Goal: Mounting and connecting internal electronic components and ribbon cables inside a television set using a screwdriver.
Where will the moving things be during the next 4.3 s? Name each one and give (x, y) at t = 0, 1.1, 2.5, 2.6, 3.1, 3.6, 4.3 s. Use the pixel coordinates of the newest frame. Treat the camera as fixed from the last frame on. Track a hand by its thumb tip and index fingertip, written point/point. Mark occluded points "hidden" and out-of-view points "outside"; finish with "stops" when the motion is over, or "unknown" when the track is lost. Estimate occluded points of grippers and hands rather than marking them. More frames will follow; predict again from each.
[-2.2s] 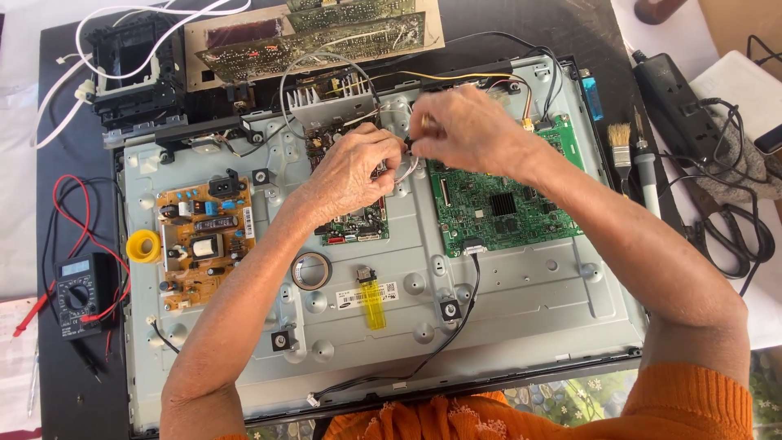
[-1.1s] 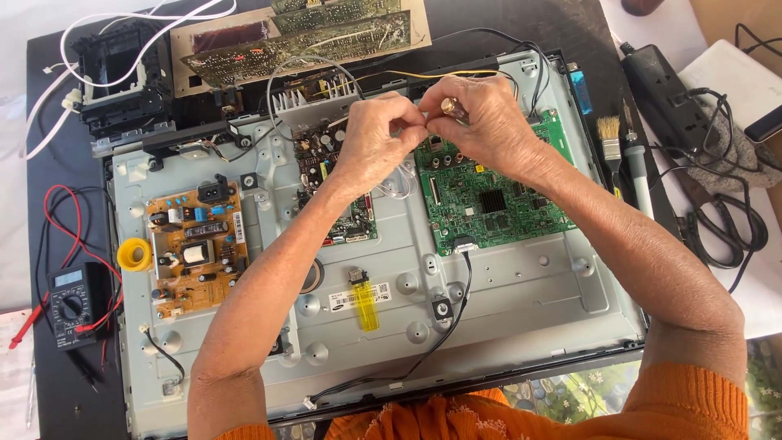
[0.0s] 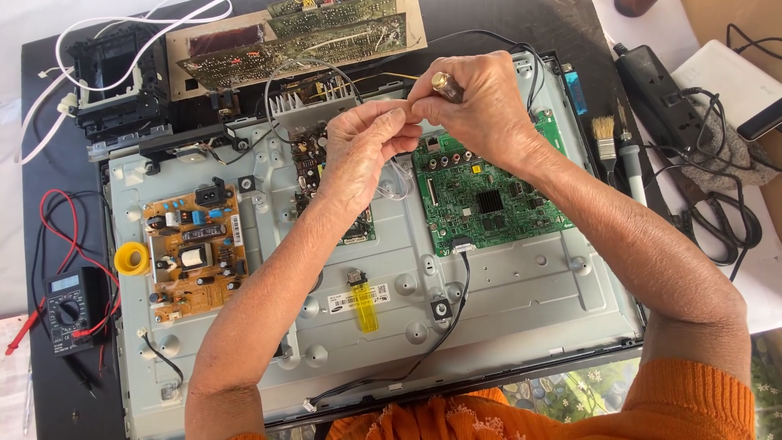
clear-handled screwdriver with brass cap: (448, 88) (413, 117) (399, 116) (401, 115) (406, 114) (406, 115) (399, 114)
thin grey looped cable: (401, 171) (391, 165) stops
left hand: (404, 113)/(416, 109) (373, 150)/(386, 149) (371, 170)/(383, 166) stops
right hand: (414, 105)/(414, 110) (430, 128)/(427, 136) (421, 144)/(419, 134) (421, 144)/(420, 133) (423, 142)/(423, 137) (421, 140)/(430, 128) (429, 137)/(429, 131)

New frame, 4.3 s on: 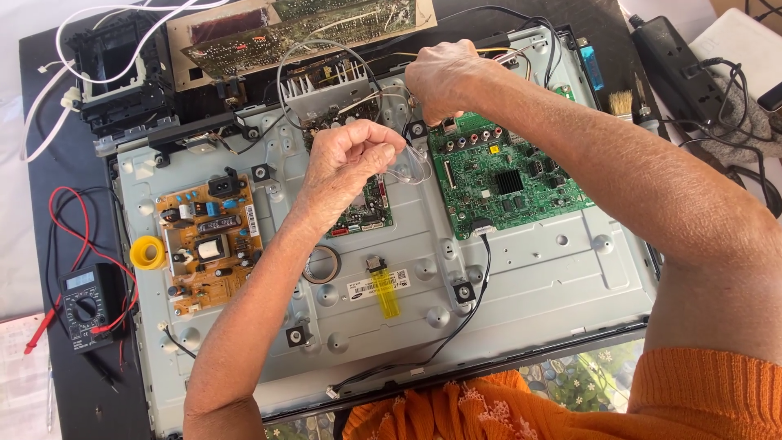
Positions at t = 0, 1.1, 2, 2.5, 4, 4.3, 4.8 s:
right hand: (445, 118)/(445, 112) (436, 124)/(441, 110) (433, 128)/(437, 107) (429, 132)/(424, 112) (437, 125)/(438, 108) stops

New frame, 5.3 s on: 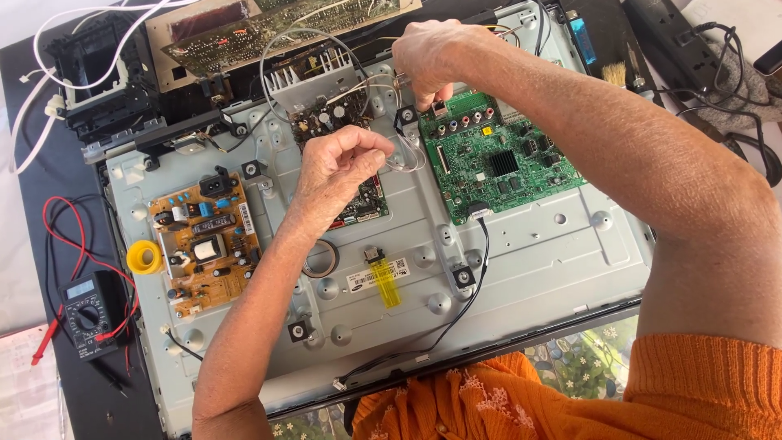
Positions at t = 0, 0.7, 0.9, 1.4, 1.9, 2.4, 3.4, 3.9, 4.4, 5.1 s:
clear-handled screwdriver with brass cap: (402, 79) (414, 65) (419, 28) (452, 55) (451, 54) (448, 56) (444, 62) (441, 63) (448, 59) (449, 58)
thin grey looped cable: (402, 144) (404, 141) (403, 138) (363, 74) stops
left hand: (381, 156)/(392, 152) (384, 149)/(396, 146) (385, 133)/(398, 128) (418, 115)/(430, 94) (421, 106)/(419, 112) (416, 106)/(421, 108) (410, 108)/(413, 118) (413, 114)/(412, 116) (418, 113)/(411, 125) (416, 116)/(412, 122)
right hand: (424, 115)/(426, 93) (430, 78)/(436, 82) (420, 45)/(449, 43) (428, 63)/(433, 66) (433, 64)/(437, 65) (426, 68)/(431, 68) (424, 74)/(427, 71) (424, 73)/(424, 72) (436, 67)/(433, 68) (426, 65)/(432, 65)

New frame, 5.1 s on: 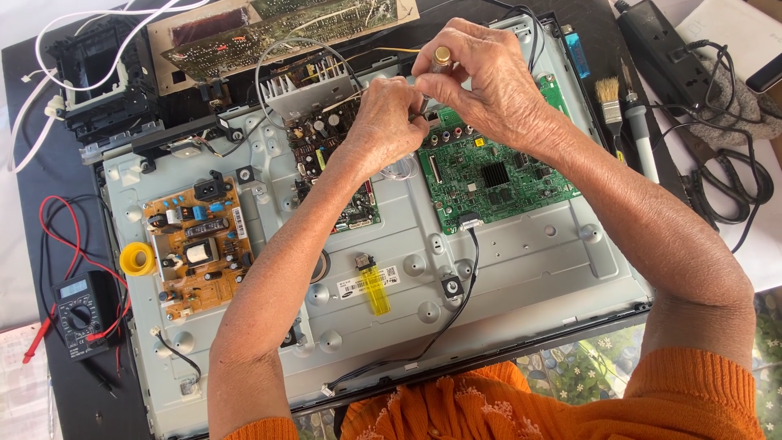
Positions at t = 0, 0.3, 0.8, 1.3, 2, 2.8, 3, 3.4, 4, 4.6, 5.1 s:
clear-handled screwdriver with brass cap: (437, 68) (439, 69) (438, 67) (431, 77) (425, 68) (450, 85) (456, 86) (453, 90) (433, 85) (438, 83) (446, 81)
thin grey looped cable: (359, 86) (360, 86) (359, 84) (359, 82) (354, 80) (365, 73) stops
left hand: (409, 123)/(405, 129) (408, 120)/(410, 123) (412, 117)/(413, 117) (405, 115)/(410, 119) (408, 119)/(412, 114) (417, 117)/(422, 118) stops
right hand: (415, 75)/(421, 75) (418, 76)/(421, 75) (421, 75)/(423, 67) (426, 72)/(419, 62) (416, 77)/(408, 30) (448, 82)/(448, 73) (457, 85)/(463, 67) (449, 91)/(453, 77) (419, 90)/(415, 61) (430, 80)/(427, 56) (437, 84)/(437, 61)

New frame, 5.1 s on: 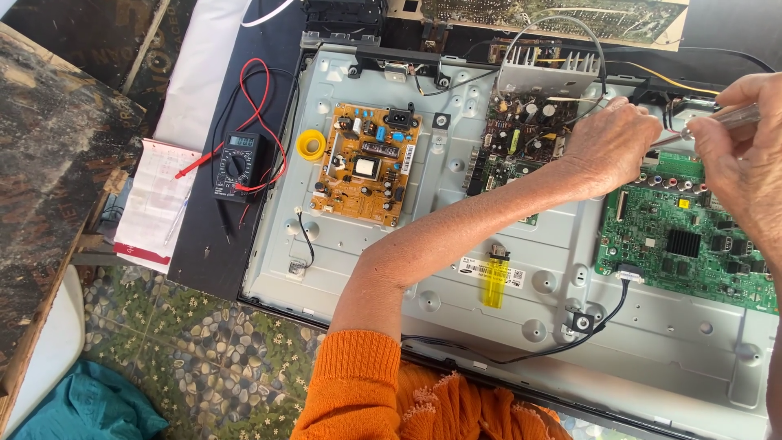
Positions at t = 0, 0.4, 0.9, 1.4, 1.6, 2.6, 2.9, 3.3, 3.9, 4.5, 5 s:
clear-handled screwdriver with brass cap: (711, 125) (712, 127) (714, 130) (701, 133) (700, 132) (703, 128) (711, 124) (719, 115) (728, 135) (723, 151) (723, 150)
left hand: (628, 145)/(631, 153) (629, 151)/(631, 154) (631, 155)/(639, 150) (633, 156)/(636, 152) (631, 154)/(636, 152) (627, 132)/(628, 152) (621, 130)/(623, 155) (611, 136)/(621, 151) (616, 138)/(632, 155) stops
right hand: (694, 123)/(719, 101) (698, 128)/(718, 101) (692, 127)/(721, 106) (697, 135)/(698, 112) (686, 126)/(704, 102) (686, 129)/(706, 116) (687, 124)/(727, 106) (692, 119)/(734, 87) (708, 128)/(746, 112) (711, 141)/(746, 137) (711, 141)/(747, 135)

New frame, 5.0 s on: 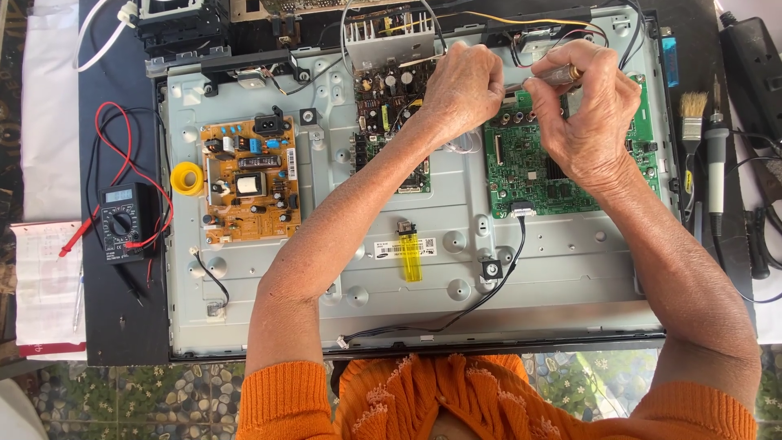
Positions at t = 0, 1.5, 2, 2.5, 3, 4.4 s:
clear-handled screwdriver with brass cap: (546, 79) (528, 52) (534, 56) (534, 56) (531, 64) (531, 64)
right hand: (537, 73)/(556, 61) (519, 57)/(534, 17) (535, 42)/(536, 23) (529, 50)/(534, 28) (527, 50)/(532, 34) (529, 52)/(527, 38)

